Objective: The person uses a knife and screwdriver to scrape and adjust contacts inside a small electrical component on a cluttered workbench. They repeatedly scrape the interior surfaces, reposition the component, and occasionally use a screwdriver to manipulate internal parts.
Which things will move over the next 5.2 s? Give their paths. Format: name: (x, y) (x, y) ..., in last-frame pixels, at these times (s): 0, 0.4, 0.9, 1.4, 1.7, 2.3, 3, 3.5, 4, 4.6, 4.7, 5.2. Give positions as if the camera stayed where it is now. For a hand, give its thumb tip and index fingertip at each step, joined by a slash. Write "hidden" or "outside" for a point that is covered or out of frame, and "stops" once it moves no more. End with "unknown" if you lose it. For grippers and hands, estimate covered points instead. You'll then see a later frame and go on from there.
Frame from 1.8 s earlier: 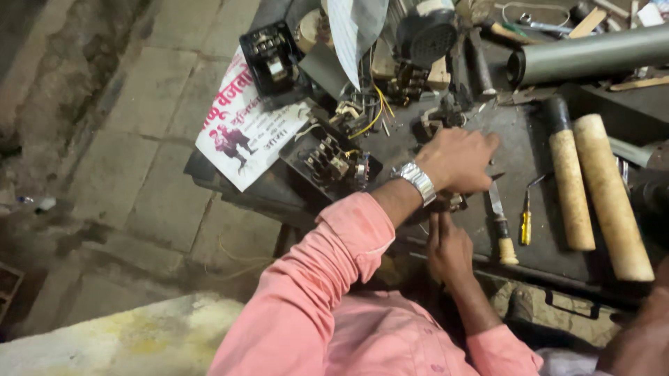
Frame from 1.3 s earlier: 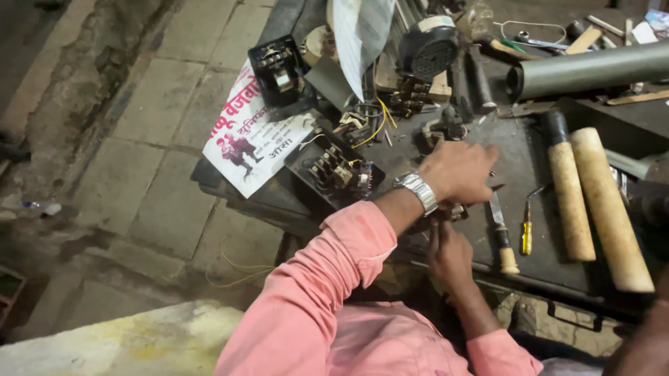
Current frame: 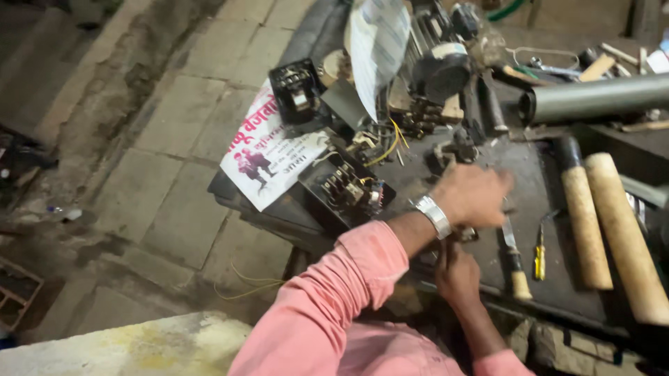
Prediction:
dark metal electrical starter switch: (463, 229) (473, 228) (468, 223) (474, 222) (476, 222) (477, 222) (468, 226) (476, 232) (478, 235) (475, 231) stops
left hand: (495, 212)/(496, 184) (502, 210)/(505, 182) (492, 214)/(498, 174) (489, 211)/(491, 177) (491, 212)/(494, 178) (490, 212)/(492, 179) (497, 210)/(499, 183) (503, 211)/(507, 183) stops

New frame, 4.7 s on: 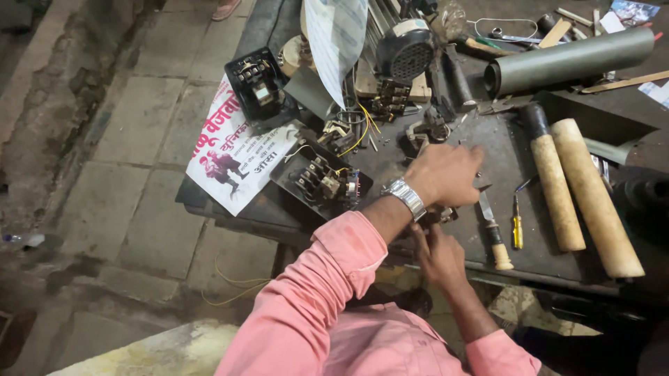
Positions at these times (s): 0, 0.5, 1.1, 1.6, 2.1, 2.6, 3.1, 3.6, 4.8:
right hand: (416, 230)/(425, 234) (414, 229)/(423, 227) (412, 227)/(423, 227) (423, 227)/(421, 228) (420, 224)/(419, 224) (420, 223)/(419, 225) (416, 223)/(414, 228) (417, 222)/(415, 222) (419, 221)/(417, 223)

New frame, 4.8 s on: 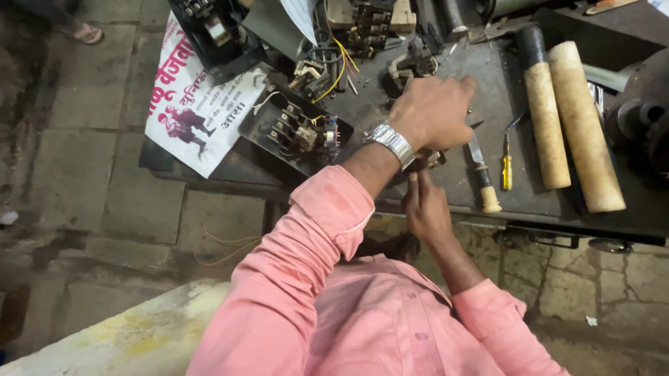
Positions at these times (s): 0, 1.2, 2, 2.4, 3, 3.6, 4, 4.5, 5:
dark metal electrical starter switch: (431, 153) (425, 161) (423, 161) (423, 162) (426, 161) (424, 163) (422, 160) (418, 158) (425, 161)
left hand: (460, 129)/(461, 93) (458, 129)/(455, 98) (451, 130)/(451, 99) (452, 132)/(452, 99) (456, 135)/(452, 106) (453, 133)/(451, 102) (451, 134)/(450, 104) (455, 131)/(450, 100) (459, 132)/(456, 105)
right hand: (410, 174)/(408, 175) (394, 194)/(412, 178) (408, 180)/(408, 178) stops

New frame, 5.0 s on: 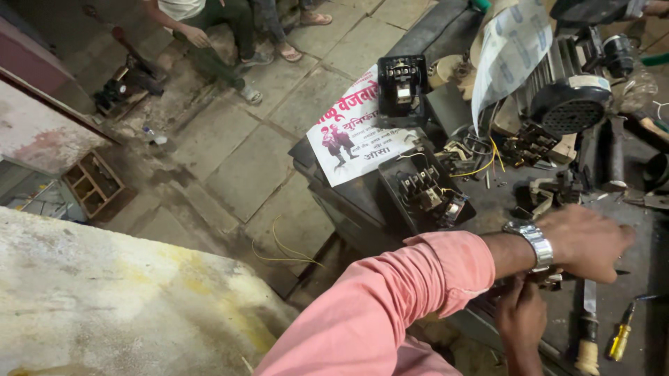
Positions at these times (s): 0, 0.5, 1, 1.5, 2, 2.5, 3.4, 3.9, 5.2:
left hand: (607, 270)/(614, 244) (612, 274)/(619, 248) (609, 272)/(611, 243) (608, 271)/(615, 243) (613, 272)/(616, 242) (620, 294)/(617, 262) (636, 299)/(623, 245) (643, 297)/(617, 242) (641, 294)/(598, 239)
right hand: (518, 278)/(517, 286) (510, 286)/(515, 278) (513, 278)/(517, 286) (508, 280)/(514, 289) (508, 283)/(522, 283) (504, 268)/(518, 261) (503, 285)/(512, 292) (501, 286)/(518, 289) (492, 288)/(510, 287)

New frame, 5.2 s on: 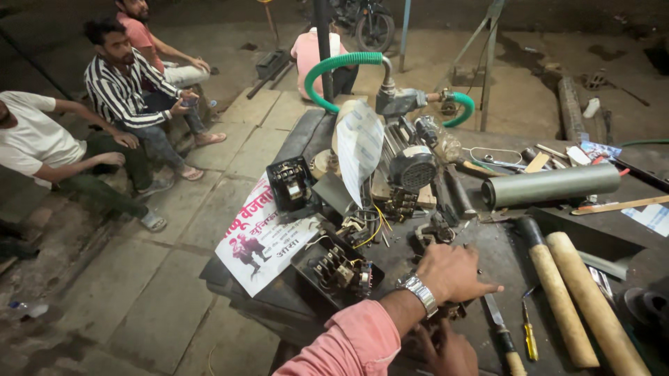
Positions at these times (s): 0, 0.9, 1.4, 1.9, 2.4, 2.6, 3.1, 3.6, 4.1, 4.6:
left hand: (501, 293)/(464, 260) (501, 293)/(468, 259) (501, 295)/(467, 259) (499, 291)/(466, 259) (502, 293)/(471, 260) (502, 296)/(473, 263) stops
right hand: (418, 332)/(433, 325) (425, 344)/(438, 324) (423, 341)/(436, 326) (431, 339)/(436, 315) (432, 323)/(429, 327) stops

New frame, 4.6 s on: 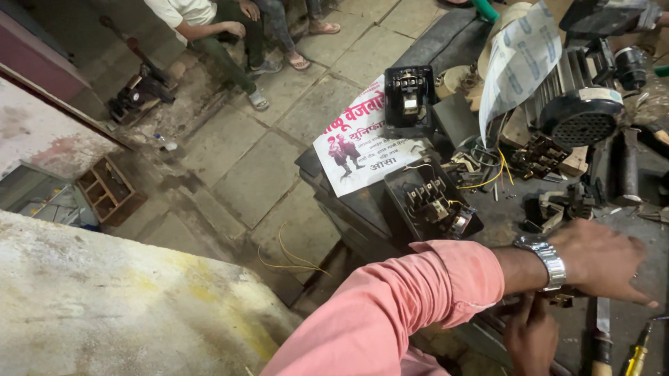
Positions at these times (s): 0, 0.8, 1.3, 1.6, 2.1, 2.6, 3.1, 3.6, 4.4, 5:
dark metal electrical starter switch: (561, 296) (560, 296) (561, 289) (560, 297) (558, 290) (556, 293) (563, 285) (558, 254) (561, 250) (571, 271)
small folded piece of sandpaper: hidden hidden hidden hidden hidden hidden hidden (593, 342) (548, 274) (534, 278)
left hand: (650, 311)/(618, 263) (650, 310)/(615, 261) (645, 302)/(608, 249) (649, 307)/(611, 253) (645, 304)/(605, 251) (643, 306)/(609, 254) (655, 308)/(616, 257) (635, 269)/(607, 222) (612, 250)/(590, 209) (636, 290)/(611, 231)
right hand: (523, 298)/(519, 297) (524, 296)/(522, 299) (502, 298)/(522, 298) (494, 298)/(521, 294) (492, 298)/(516, 299) (492, 299)/(521, 297) (492, 297)/(529, 285) (588, 356)/(590, 337) (534, 299)/(548, 273) (517, 303)/(538, 281)

